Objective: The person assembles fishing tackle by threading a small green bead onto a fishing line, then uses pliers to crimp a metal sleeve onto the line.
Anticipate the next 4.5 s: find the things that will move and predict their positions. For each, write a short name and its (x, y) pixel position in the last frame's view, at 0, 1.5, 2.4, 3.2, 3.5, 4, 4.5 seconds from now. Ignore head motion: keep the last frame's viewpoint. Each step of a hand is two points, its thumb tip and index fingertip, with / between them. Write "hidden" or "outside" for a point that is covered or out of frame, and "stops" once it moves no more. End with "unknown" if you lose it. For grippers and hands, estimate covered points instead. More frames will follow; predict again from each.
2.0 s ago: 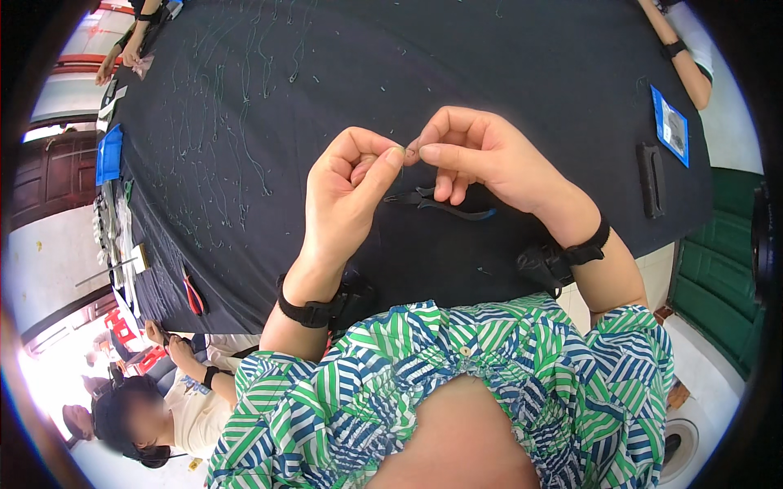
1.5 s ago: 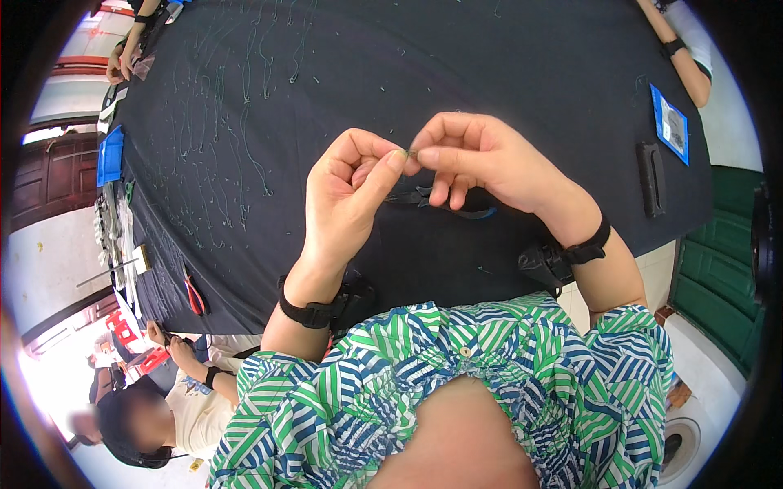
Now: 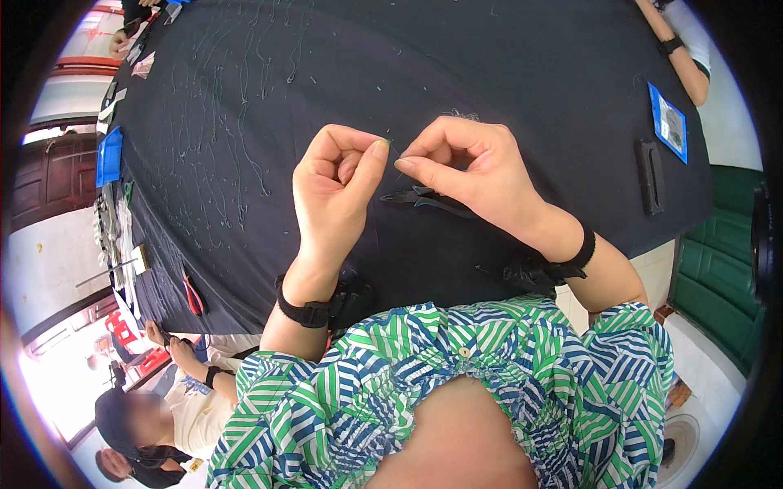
thin green fishing line with small hook: (390, 145) (383, 141) (374, 137) (392, 140) (392, 142) (413, 152) (405, 147)
left hand: (381, 144)/(376, 144) (366, 141)/(365, 143) (357, 136)/(369, 137) (379, 145)/(380, 146) (386, 144)/(384, 146) (402, 161)/(401, 159) (397, 157)/(393, 154)
right hand: (409, 168)/(415, 167) (410, 148)/(410, 153) (401, 186)/(398, 167) (405, 159)/(409, 154) (412, 164)/(416, 153) (424, 145)/(422, 135) (418, 154)/(427, 158)

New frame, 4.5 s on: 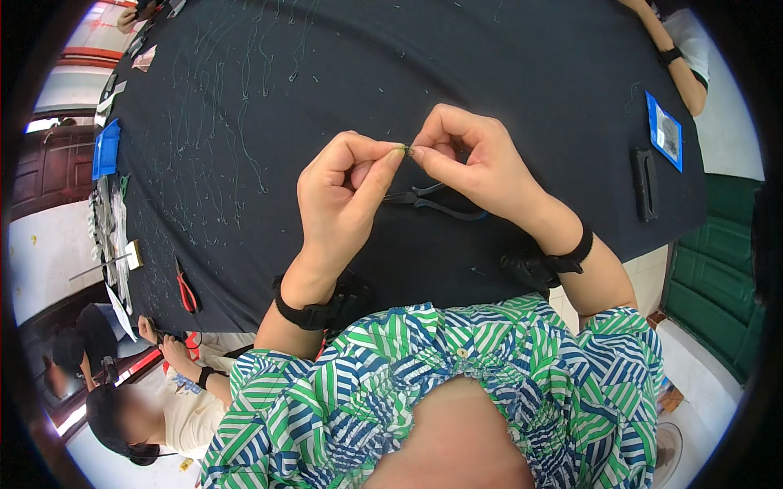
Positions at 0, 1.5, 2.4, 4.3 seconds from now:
thin green fishing line with small hook: (406, 148) (414, 154) (417, 157) (427, 162)
left hand: (398, 157)/(395, 154) (403, 165)/(402, 161) (404, 174)/(396, 168) (407, 172)/(410, 163)
right hand: (419, 155)/(428, 159) (437, 151)/(433, 143) (445, 148)/(442, 138) (443, 162)/(441, 152)

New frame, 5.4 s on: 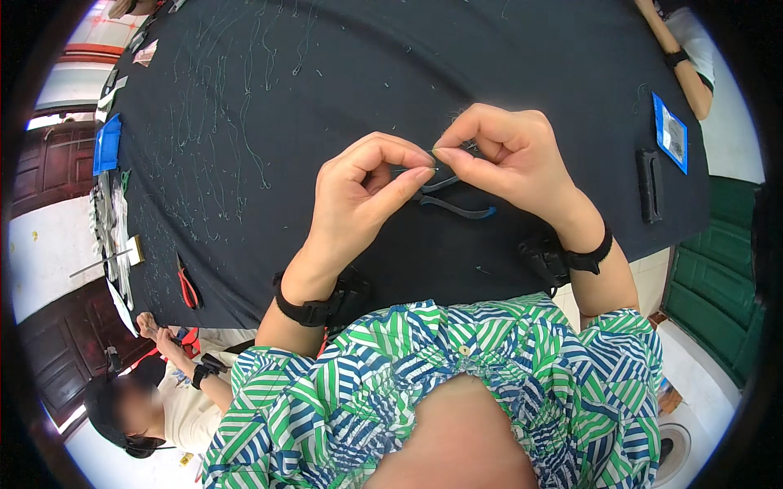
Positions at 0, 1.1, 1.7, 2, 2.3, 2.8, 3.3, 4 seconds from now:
thin green fishing line with small hook: (434, 160) (430, 159) (421, 147) stops
left hand: (422, 173)/(422, 166) (408, 166)/(412, 157) (408, 157)/(407, 154) (410, 158)/(409, 154) (414, 162)/(410, 159) (410, 159)/(407, 156) (401, 157)/(401, 150) (407, 160)/(410, 155)
right hand: (451, 155)/(451, 148) (451, 164)/(455, 156) (456, 145)/(467, 132) (434, 172)/(443, 156) (431, 171)/(438, 157) (426, 172)/(432, 152) (433, 167)/(438, 153) (427, 169)/(434, 155)

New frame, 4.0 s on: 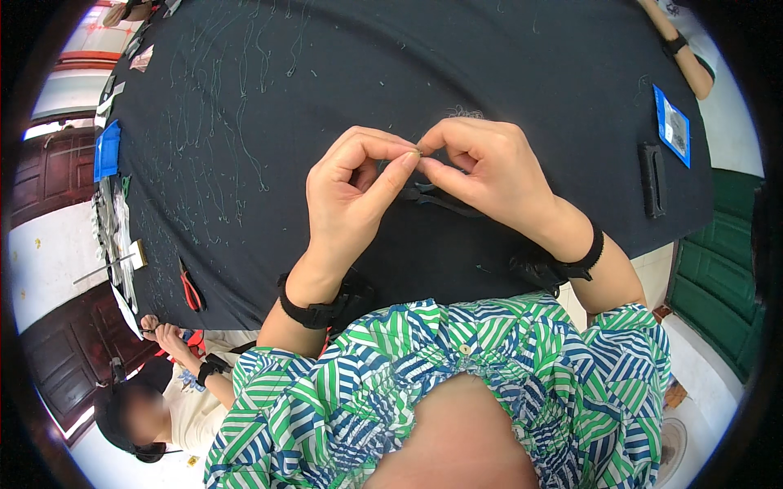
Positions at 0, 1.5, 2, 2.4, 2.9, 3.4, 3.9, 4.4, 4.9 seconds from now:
thin green fishing line with small hook: (417, 150) (415, 152) (408, 157) (400, 153) (407, 154) (411, 161) (398, 153) (407, 165) (413, 161)
left hand: (403, 160)/(407, 154) (406, 159)/(400, 155) (404, 163)/(397, 163) (393, 155)/(387, 154) (401, 160)/(391, 161) (405, 169)/(394, 168) (389, 151)/(383, 152) (407, 175)/(398, 171) (408, 171)/(399, 172)
right hand: (423, 168)/(431, 153) (432, 151)/(422, 141) (415, 156)/(419, 159) (416, 174)/(424, 174) (426, 162)/(430, 149) (414, 162)/(416, 159) (416, 179)/(424, 171) (424, 166)/(420, 157) (414, 153)/(414, 152)

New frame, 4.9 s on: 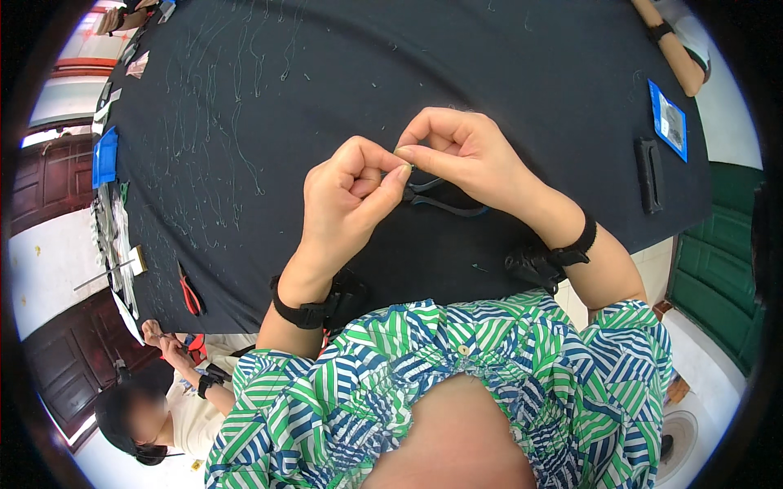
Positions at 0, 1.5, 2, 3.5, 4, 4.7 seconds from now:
thin green fishing line with small hook: (407, 163) (412, 165) (404, 156) (403, 165) (413, 162) (393, 145)
left hand: (403, 172)/(393, 174) (404, 174)/(395, 175) (394, 167)/(388, 164) (399, 173)/(394, 168) (399, 167)/(397, 163) (379, 144)/(388, 147)
right hand: (408, 154)/(408, 153) (417, 151)/(416, 142) (417, 155)/(424, 154) (417, 169)/(417, 162) (417, 162)/(418, 163) (421, 142)/(417, 122)

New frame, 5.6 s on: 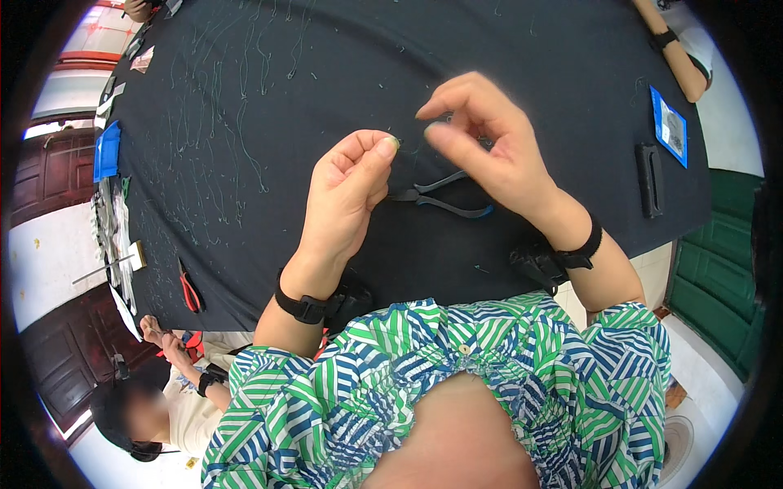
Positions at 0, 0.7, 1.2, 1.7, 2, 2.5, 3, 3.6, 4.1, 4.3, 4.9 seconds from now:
thin green fishing line with small hook: (398, 143) (399, 142) (396, 146) (374, 132) (397, 140) (399, 140) (407, 143) (421, 152) (412, 147) (409, 147) (424, 156)
left hand: (385, 139)/(394, 144) (389, 143)/(395, 140) (377, 139)/(386, 138) (361, 135)/(372, 131) (385, 144)/(390, 140) (386, 145)/(388, 141) (396, 149)/(399, 145) (414, 161)/(411, 160) (399, 158)/(400, 155) (400, 154)/(402, 150) (416, 164)/(412, 166)
right hand: (443, 128)/(435, 118) (432, 137)/(431, 120) (422, 189)/(426, 187) (456, 130)/(442, 103) (417, 153)/(400, 144) (424, 155)/(433, 152) (426, 160)/(427, 148) (432, 148)/(433, 137) (428, 166)/(436, 166) (427, 171)/(434, 166) (431, 148)/(430, 138)

